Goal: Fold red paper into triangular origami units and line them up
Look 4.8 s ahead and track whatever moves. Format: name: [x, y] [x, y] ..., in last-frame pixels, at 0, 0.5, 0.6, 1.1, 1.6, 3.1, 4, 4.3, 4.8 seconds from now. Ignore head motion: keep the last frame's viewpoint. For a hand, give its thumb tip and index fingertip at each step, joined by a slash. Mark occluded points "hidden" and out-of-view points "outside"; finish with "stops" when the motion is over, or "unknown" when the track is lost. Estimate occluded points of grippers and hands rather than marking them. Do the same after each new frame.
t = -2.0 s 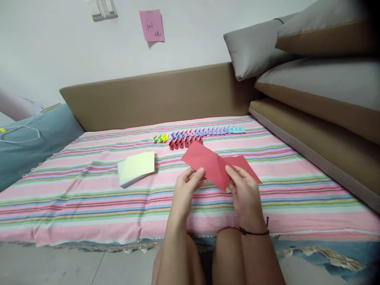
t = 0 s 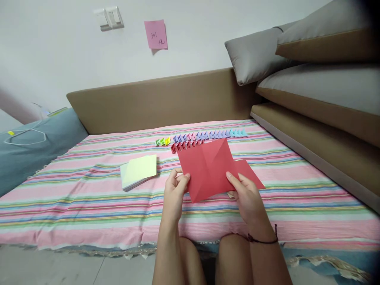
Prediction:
red origami paper sheet: [207, 170] [212, 178] [213, 180] [213, 180] [216, 168] [209, 170] [194, 168] [197, 177] [209, 179]
left hand: [191, 174]/[189, 174] [193, 174]/[195, 177] [193, 174]/[196, 177] [192, 173]/[193, 178] [172, 167]/[191, 169] [203, 173]/[187, 163] [202, 172]/[191, 160] [202, 178]/[191, 164] [204, 175]/[201, 174]
right hand: [227, 173]/[220, 174] [230, 175]/[238, 159] [232, 174]/[236, 166] [232, 175]/[234, 178] [230, 175]/[230, 168] [215, 177]/[217, 172] [211, 191]/[202, 164] [215, 185]/[215, 162] [213, 178]/[213, 170]

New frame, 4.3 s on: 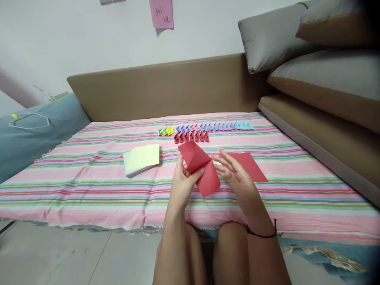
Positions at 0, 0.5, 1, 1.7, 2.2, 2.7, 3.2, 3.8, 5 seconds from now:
red origami paper sheet: [201, 166] [212, 168] [219, 169] [225, 168] [225, 169] [223, 170] [222, 170] [219, 172] [215, 175]
left hand: [206, 167]/[195, 153] [209, 165]/[205, 164] [216, 169]/[210, 167] [217, 169]/[214, 167] [217, 169]/[215, 167] [215, 169]/[215, 168] [214, 170]/[213, 168] [214, 168]/[212, 169] [209, 173]/[209, 176]
right hand: [220, 174]/[220, 152] [217, 168]/[217, 160] [221, 166]/[222, 156] [223, 166]/[229, 153] [223, 165]/[230, 152] [222, 167]/[230, 154] [221, 167]/[228, 156] [219, 167]/[225, 156] [228, 169]/[229, 159]

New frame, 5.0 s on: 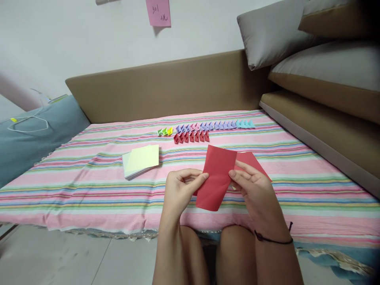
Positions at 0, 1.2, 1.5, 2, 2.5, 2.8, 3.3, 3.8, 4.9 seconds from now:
red origami paper sheet: [216, 177] [216, 188] [216, 187] [215, 186] [216, 188] [212, 173] [209, 169] [204, 164] [203, 164]
left hand: [210, 175]/[209, 178] [208, 183]/[207, 186] [208, 181]/[207, 184] [206, 181]/[205, 184] [208, 181]/[208, 185] [205, 170]/[205, 172] [200, 167]/[200, 168] [194, 164]/[195, 164] [193, 164]/[196, 166]
right hand: [229, 170]/[230, 159] [242, 165]/[249, 157] [245, 163]/[244, 155] [245, 165]/[252, 154] [242, 161]/[232, 165] [223, 170]/[215, 174] [219, 172]/[211, 176] [213, 177]/[217, 191] [212, 187]/[214, 188]

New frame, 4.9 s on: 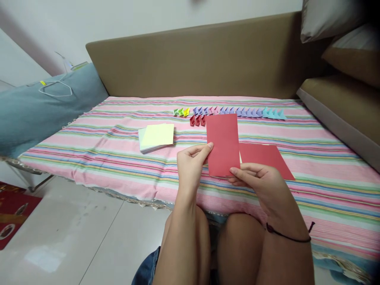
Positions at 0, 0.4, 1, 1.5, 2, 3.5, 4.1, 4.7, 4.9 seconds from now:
red origami paper sheet: [223, 145] [224, 145] [236, 154] [236, 153] [231, 148] [235, 151] [227, 161] [217, 176] [216, 170]
left hand: [214, 143]/[215, 146] [215, 143]/[216, 146] [227, 151]/[228, 153] [225, 149]/[224, 152] [222, 146]/[221, 148] [227, 149]/[225, 151] [228, 153]/[241, 151] [220, 160]/[216, 163] [219, 152]/[210, 156]
right hand: [230, 170]/[231, 172] [230, 171]/[233, 173] [245, 156]/[238, 159] [240, 159]/[234, 166] [231, 161]/[230, 169] [242, 153]/[239, 156] [235, 155]/[229, 160] [224, 163]/[226, 177] [223, 161]/[220, 174]

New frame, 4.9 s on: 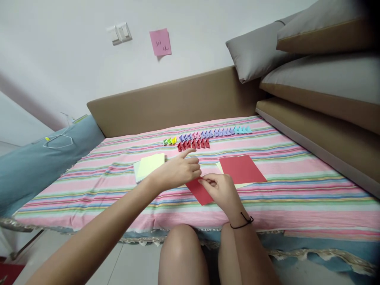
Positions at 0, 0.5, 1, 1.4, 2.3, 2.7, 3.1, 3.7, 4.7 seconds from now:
red origami paper sheet: [198, 187] [200, 188] [197, 185] [183, 164] [211, 161] [203, 155] [204, 157] [217, 157] [216, 156]
left hand: [196, 172]/[192, 176] [197, 173]/[196, 173] [191, 171]/[198, 178] [179, 155]/[183, 160] [201, 158]/[202, 161] [199, 147]/[199, 150] [197, 151]/[194, 151] [221, 157]/[218, 151] [198, 155]/[200, 156]
right hand: [202, 179]/[203, 190] [202, 179]/[203, 189] [205, 178]/[201, 185] [218, 173]/[214, 177] [225, 162]/[223, 161] [207, 149]/[212, 158] [209, 153]/[208, 160] [214, 155]/[221, 161] [229, 156]/[229, 155]

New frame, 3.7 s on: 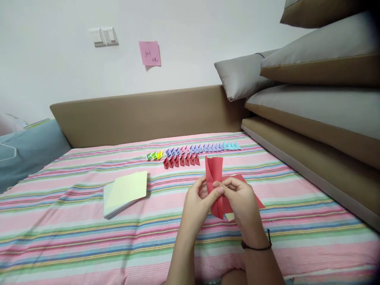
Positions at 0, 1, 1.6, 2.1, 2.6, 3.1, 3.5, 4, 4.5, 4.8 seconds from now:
red origami paper sheet: [216, 185] [215, 184] [189, 203] [215, 202] [214, 183] [210, 182] [213, 183] [217, 191] [215, 205] [216, 200]
left hand: [222, 186]/[216, 176] [192, 182]/[195, 183] [188, 190]/[192, 196] [197, 194]/[195, 203] [182, 173]/[193, 172] [199, 177]/[194, 172] [201, 180]/[198, 172] [210, 195]/[213, 191] [207, 195]/[212, 193] [198, 192]/[204, 193]
right hand: [213, 183]/[220, 189] [230, 184]/[229, 182] [235, 182]/[233, 183] [223, 185]/[223, 186] [230, 175]/[230, 174] [227, 175]/[227, 171] [224, 178]/[233, 165] [226, 182]/[228, 167] [215, 190]/[215, 196] [219, 187]/[218, 192]

